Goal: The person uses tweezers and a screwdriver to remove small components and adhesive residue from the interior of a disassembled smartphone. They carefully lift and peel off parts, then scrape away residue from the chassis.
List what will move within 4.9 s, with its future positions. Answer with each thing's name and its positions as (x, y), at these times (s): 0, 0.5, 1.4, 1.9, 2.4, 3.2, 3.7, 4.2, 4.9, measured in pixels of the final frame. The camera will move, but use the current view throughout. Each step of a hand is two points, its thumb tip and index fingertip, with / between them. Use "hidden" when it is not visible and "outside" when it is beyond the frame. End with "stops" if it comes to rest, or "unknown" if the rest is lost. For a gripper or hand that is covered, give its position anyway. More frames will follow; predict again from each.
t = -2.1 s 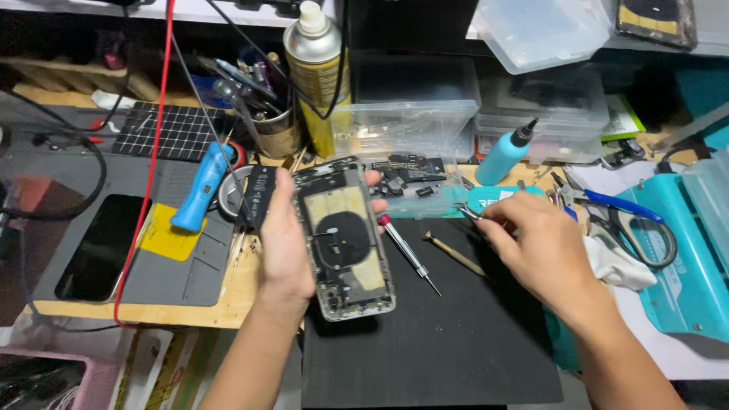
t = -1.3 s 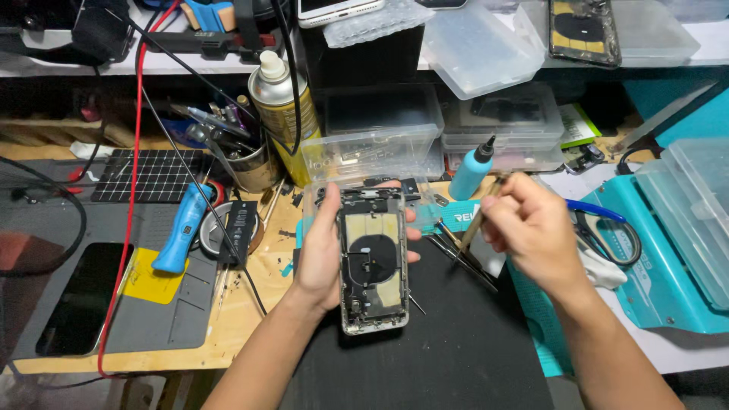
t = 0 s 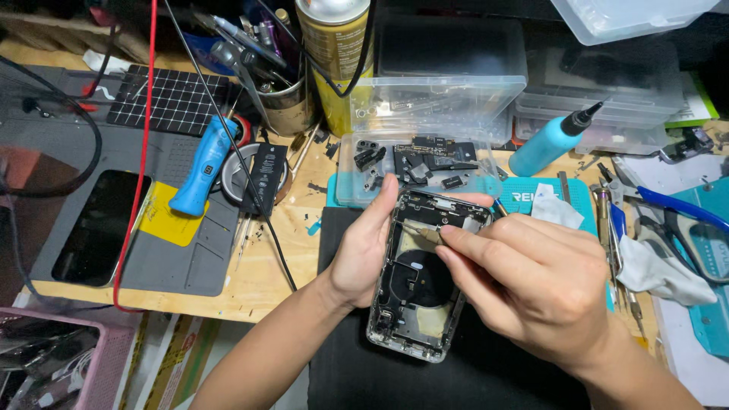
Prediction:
opened smartphone chassis: (423, 277) (421, 279) (415, 282) (414, 282) (417, 285) (413, 282) stops
brass precision screwdriver: (439, 231) (434, 236) (449, 242) (457, 248) (446, 238) (442, 242) (440, 237) (448, 234) (450, 238)
left hand: (390, 170)/(483, 198) (385, 173)/(479, 196) (379, 183)/(467, 193) (383, 188)/(458, 192) (376, 186)/(462, 193) (364, 186)/(452, 186) (359, 183)/(445, 180) stops
right hand: (445, 249)/(450, 232) (439, 253)/(444, 236) (436, 247)/(440, 234) (434, 251)/(443, 242) (437, 235)/(431, 225) (427, 247)/(428, 239) (423, 240)/(422, 231) (426, 229)/(425, 235) (427, 237)/(419, 231)

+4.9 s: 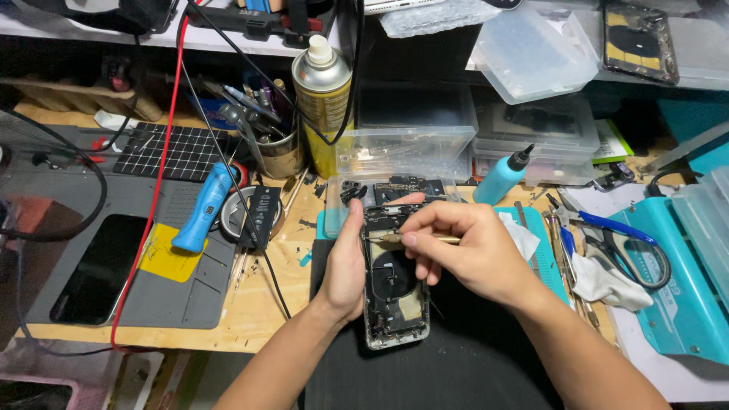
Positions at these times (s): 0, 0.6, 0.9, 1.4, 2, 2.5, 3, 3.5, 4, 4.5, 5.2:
opened smartphone chassis: (395, 276) (350, 275) (321, 279) (324, 280) (343, 279) (351, 281) (387, 302) (362, 261) (357, 290) (301, 262) (443, 232)
brass precision screwdriver: (426, 238) (471, 209) (456, 180) (429, 183) (453, 180) (434, 273) hidden hidden hidden (447, 292) (447, 292)
left hand: (356, 199)/(421, 198) (293, 204)/(364, 190) (255, 212)/(329, 193) (259, 214)/(330, 196) (282, 210)/(353, 192) (298, 213)/(362, 200) (359, 204)/(418, 208) (425, 293)/(394, 213) (428, 308)/(379, 210) (337, 321)/(320, 200) (448, 238)/(466, 207)
right hand: (409, 240)/(403, 237) (461, 215)/(464, 207) (452, 187)/(446, 183) (422, 186)/(424, 194) (449, 193)/(453, 192) (439, 290)/(442, 276) (429, 236)/(413, 248) (441, 228)/(418, 233) (432, 244)/(410, 252) (468, 221)/(467, 212) (541, 272)/(546, 266)

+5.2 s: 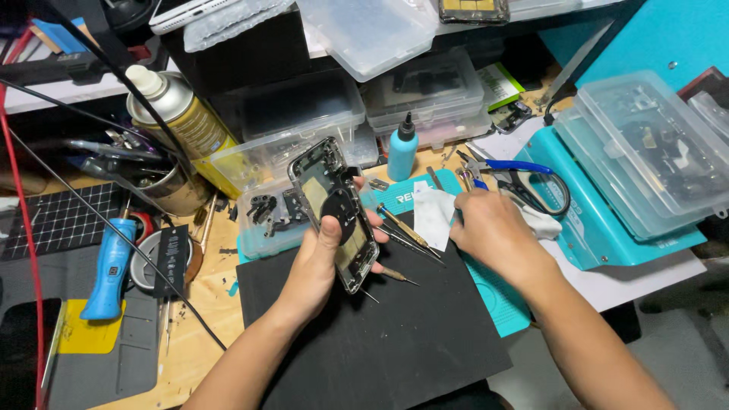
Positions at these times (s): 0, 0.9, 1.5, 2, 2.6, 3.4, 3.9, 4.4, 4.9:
opened smartphone chassis: (334, 214) (283, 205) (239, 226) (247, 230) (292, 253) (267, 251) (247, 246) (239, 239) (285, 270)
flat metal pry tool: (447, 199) (445, 135) (369, 219) (352, 251) (362, 232) (323, 237) (338, 213) (339, 209) (364, 226)
left hand: (324, 221)/(359, 182) (237, 209)/(323, 190) (195, 259)/(282, 201) (189, 262)/(299, 215) (333, 304)/(301, 213) (292, 296)/(285, 204) (230, 291)/(270, 188) (217, 281)/(258, 190) (329, 277)/(261, 212)
right hand: (461, 221)/(465, 213) (457, 169)/(451, 129) (360, 226)/(349, 212) (345, 239)/(333, 225) (357, 219)/(339, 218) (319, 226)/(315, 219) (353, 201)/(352, 197) (360, 193)/(359, 189) (374, 199)/(344, 200)

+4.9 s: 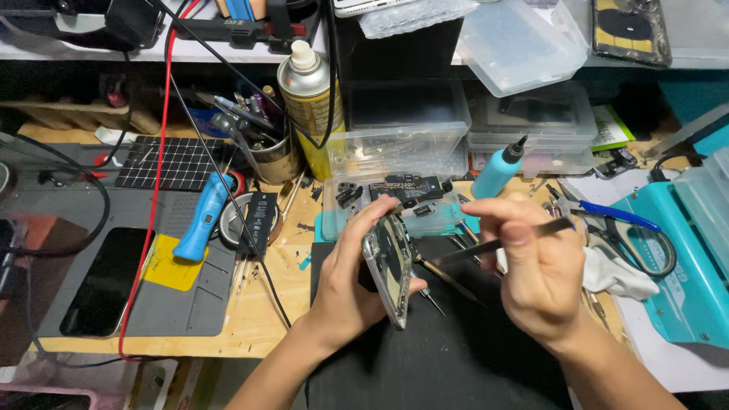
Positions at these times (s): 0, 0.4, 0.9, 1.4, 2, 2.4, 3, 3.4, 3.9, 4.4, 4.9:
opened smartphone chassis: (388, 264) (392, 272) (404, 291) (378, 284) (383, 285) (374, 273) (369, 269) (344, 244) (327, 244) (335, 252) (322, 232)
flat metal pry tool: (501, 243) (445, 268) (436, 268) (434, 229) (429, 250) (409, 258) (427, 244) (444, 268) (410, 256) stops
left hand: (424, 282)/(384, 203) (412, 274)/(377, 215) (405, 282)/(381, 225) (418, 284)/(362, 227) (409, 273)/(364, 225) (391, 256)/(357, 216) (414, 267)/(359, 218) (401, 260)/(354, 198) (390, 259)/(328, 191) (397, 258)/(336, 193) (378, 246)/(317, 187)
right hand: (509, 217)/(469, 211) (427, 252)/(432, 242) (417, 254)/(424, 243) (425, 226)/(429, 217) (422, 249)/(427, 238) (415, 263)/(416, 254) (423, 244)/(428, 236) (434, 263)/(441, 255) (430, 281)/(426, 268) (420, 279)/(413, 260) (422, 269)/(421, 259)

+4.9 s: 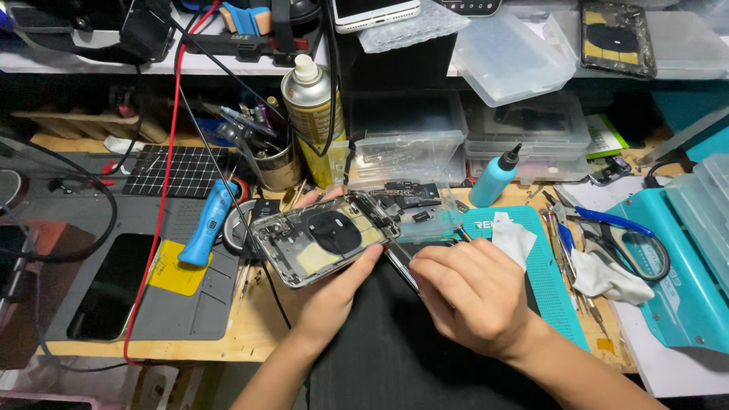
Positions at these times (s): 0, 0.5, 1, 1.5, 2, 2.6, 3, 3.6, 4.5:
opened smartphone chassis: (323, 236) (317, 219) (345, 214) (360, 218) (380, 221) (386, 221) (391, 221) (348, 234) (377, 314)
flat metal pry tool: (404, 255) (489, 241) (502, 228) (490, 247) (485, 256) (500, 250) (485, 267) (515, 249) (402, 292)
left hand: (377, 249)/(318, 193) (322, 244)/(322, 181) (289, 212)/(382, 203) (311, 216)/(394, 213) (327, 218)/(414, 227) (331, 221)/(418, 227) (336, 224)/(422, 230) (399, 278)/(357, 199) (402, 293)/(360, 241)
right hand: (419, 271)/(417, 260) (474, 237)/(461, 225) (503, 227)/(492, 228) (488, 249)/(482, 247) (483, 260)/(477, 252) (507, 241)/(503, 247) (489, 269)/(482, 260) (507, 248)/(507, 246) (419, 298)/(414, 275)

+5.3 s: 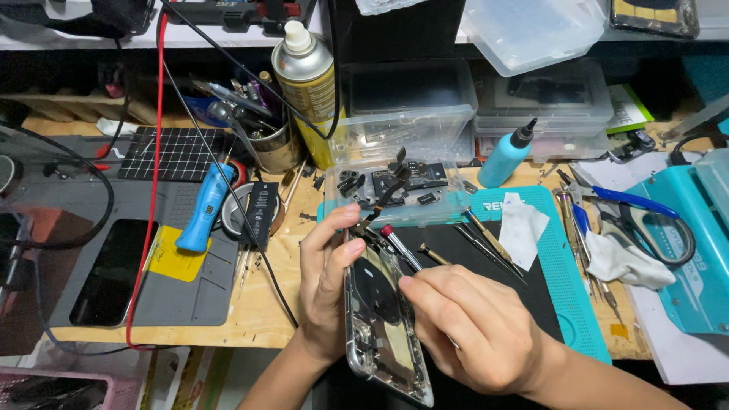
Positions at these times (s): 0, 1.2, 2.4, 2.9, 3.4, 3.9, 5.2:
opened smartphone chassis: (385, 313) (389, 315) (314, 284) (311, 281) (321, 271) (325, 270) (322, 289)
flat metal pry tool: hidden hidden (496, 308) (396, 272) (394, 271) (400, 259) (393, 270)
left hand: (384, 277)/(358, 243) (408, 286)/(362, 248) (396, 280)/(316, 203) (394, 277)/(316, 199) (397, 268)/(317, 200) (398, 263)/(318, 201) (396, 270)/(302, 219)
right hand: (420, 301)/(413, 279) (425, 289)/(409, 261) (455, 289)/(446, 271) (434, 324)/(412, 289) (426, 324)/(407, 284) (433, 291)/(417, 273) (428, 303)/(412, 282)

